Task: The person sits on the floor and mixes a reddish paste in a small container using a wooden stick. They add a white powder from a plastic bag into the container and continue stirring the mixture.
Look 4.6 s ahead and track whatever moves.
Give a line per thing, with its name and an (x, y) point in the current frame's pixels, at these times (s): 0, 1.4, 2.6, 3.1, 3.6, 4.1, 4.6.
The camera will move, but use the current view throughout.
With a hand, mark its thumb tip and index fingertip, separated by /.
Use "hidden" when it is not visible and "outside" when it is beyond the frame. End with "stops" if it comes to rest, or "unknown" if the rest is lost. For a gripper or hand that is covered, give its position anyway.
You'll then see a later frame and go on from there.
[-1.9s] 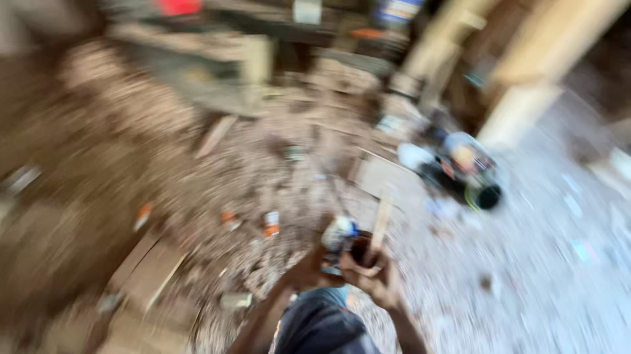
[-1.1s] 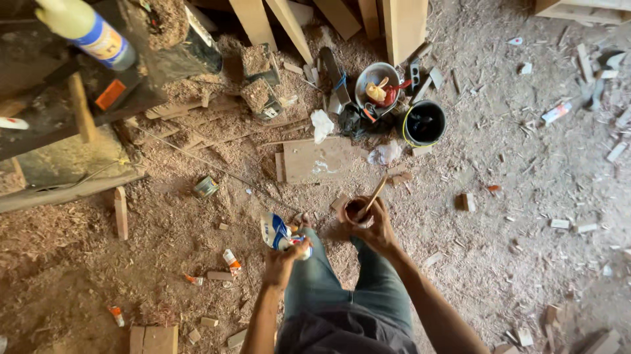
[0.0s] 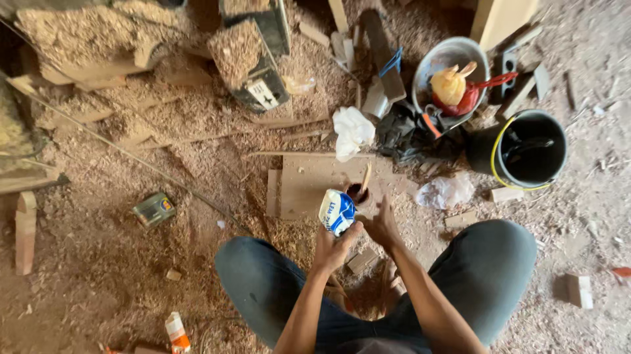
wooden stirring stick: (366, 179) (366, 179) (366, 179) (366, 179) (363, 179) (355, 186) (346, 194)
blue and white plastic pouch: (337, 212) (392, 230) (372, 219) (376, 213) (376, 212) (374, 212) (374, 207)
left hand: (360, 226)/(354, 223) (344, 242)/(349, 226) (353, 211)/(356, 210) (341, 214)/(343, 213) (363, 186)/(357, 182) (356, 189)/(356, 188) (350, 196)/(344, 189)
right hand: (357, 217)/(385, 192) (379, 228)/(385, 215) (378, 229)/(376, 216) (379, 224)/(383, 212) (380, 223)/(386, 211) (374, 224)/(382, 212) (381, 221)/(382, 208)

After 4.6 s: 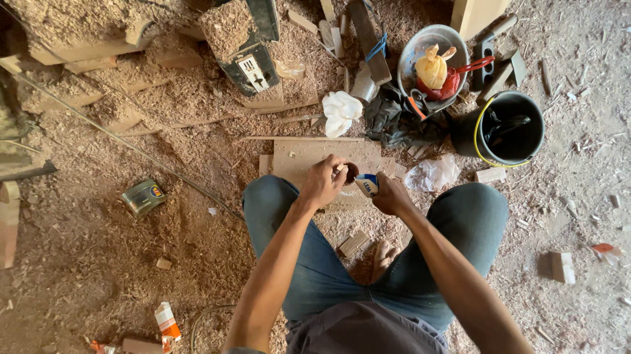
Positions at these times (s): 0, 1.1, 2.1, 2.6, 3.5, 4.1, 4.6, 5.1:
right hand: (375, 198)/(375, 186) (372, 188)/(373, 180) (375, 187)/(374, 177) stops

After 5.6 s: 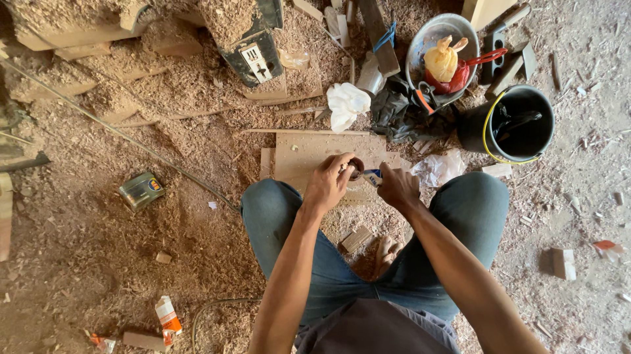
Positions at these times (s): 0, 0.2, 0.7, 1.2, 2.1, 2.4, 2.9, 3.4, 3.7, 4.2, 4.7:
wooden stirring stick: (343, 167) (344, 168) (344, 163) (353, 161) (364, 166) (369, 167) (375, 166) stops
blue and white plastic pouch: (374, 177) (376, 172) (374, 169) (385, 158) stops
left hand: (351, 167)/(352, 153) (352, 166)/(352, 153) (350, 165)/(348, 152) (347, 171)/(347, 150) (353, 183)/(345, 160) (354, 183)/(346, 161) (359, 184)/(350, 161) stops
right hand: (385, 180)/(384, 177) (381, 180)/(384, 174) (373, 169)/(385, 159) (363, 168)/(359, 151) (369, 170)/(366, 169) (372, 169)/(369, 170) (374, 170)/(371, 169) (375, 172)/(373, 172) (378, 174)/(374, 169) (377, 172)/(376, 167) (381, 169)/(376, 168)

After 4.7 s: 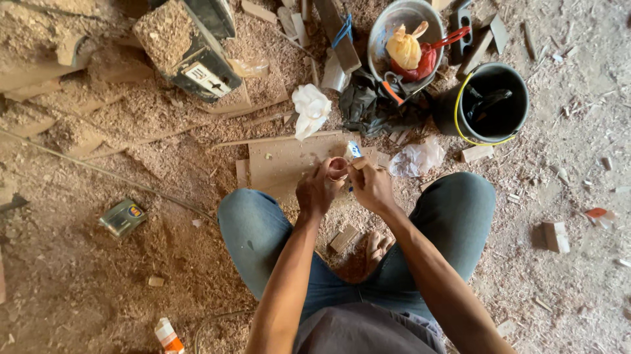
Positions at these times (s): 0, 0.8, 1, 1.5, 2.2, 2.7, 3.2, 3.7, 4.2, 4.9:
right hand: (358, 166)/(353, 166) (356, 168)/(356, 167) (357, 165)/(350, 162) (352, 168)/(339, 168) (351, 170)/(337, 168) (357, 164)/(347, 163) (363, 162)/(356, 165) (361, 161)/(352, 163) (364, 160)/(356, 166) (363, 162)/(351, 162)

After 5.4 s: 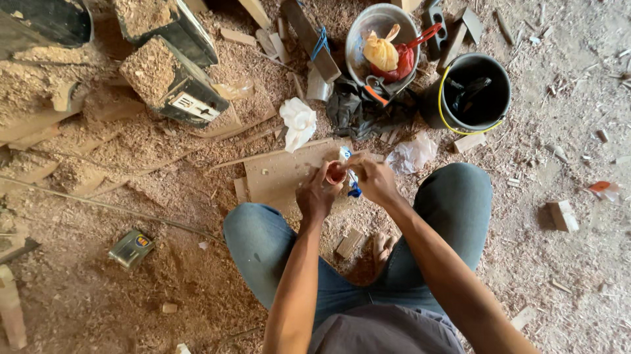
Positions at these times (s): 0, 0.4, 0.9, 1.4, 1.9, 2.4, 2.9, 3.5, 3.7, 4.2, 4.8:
small round container of reddish paste: (335, 173) (335, 174) (336, 174) (336, 175) (338, 174) (335, 176) (334, 173) (322, 180) (321, 181) (326, 180) (330, 181)
wooden stirring stick: (350, 164) (349, 164) (348, 170) (353, 166) (351, 171) (346, 172) (349, 166) (334, 177) (335, 180) (338, 176) (341, 175)
left hand: (339, 188)/(324, 166) (341, 187)/(326, 166) (341, 187)/(327, 166) (342, 187)/(327, 166) (340, 185)/(325, 165) (341, 186)/(327, 165) (334, 184)/(322, 159) (326, 189)/(318, 173) (325, 193)/(314, 172) (337, 188)/(315, 170) (333, 190)/(323, 170)
right hand: (353, 167)/(342, 174) (358, 166)/(347, 171) (356, 169)/(349, 173) (354, 165)/(346, 170) (357, 168)/(349, 170) (361, 168)/(352, 172) (355, 168)/(344, 173) (339, 179)/(332, 178) (339, 179)/(331, 178) (344, 179)/(336, 173) (347, 174)/(340, 173)

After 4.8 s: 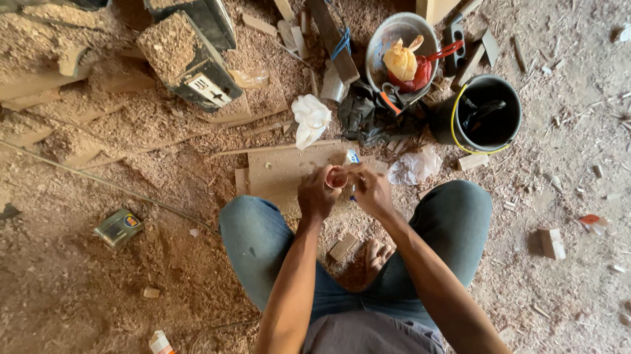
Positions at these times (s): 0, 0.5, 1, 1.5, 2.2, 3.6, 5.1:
wooden stirring stick: (348, 173) (350, 169) (348, 173) (352, 168) (340, 162) (345, 173) (345, 173)
blue and white plastic pouch: (353, 165) (353, 165) (353, 165) (353, 165) (358, 166) (349, 209) (338, 196)
left hand: (338, 187)/(330, 166) (340, 186)/(330, 165) (339, 188)/(329, 162) (340, 187)/(331, 163) (337, 188)/(317, 169) (323, 195)/(318, 168) (308, 209)/(310, 207)
right hand: (354, 173)/(347, 171) (360, 169)/(357, 174) (360, 167)/(354, 172) (363, 169)/(353, 170) (351, 176)/(365, 162) (339, 219)/(349, 207) (343, 201)/(346, 200)

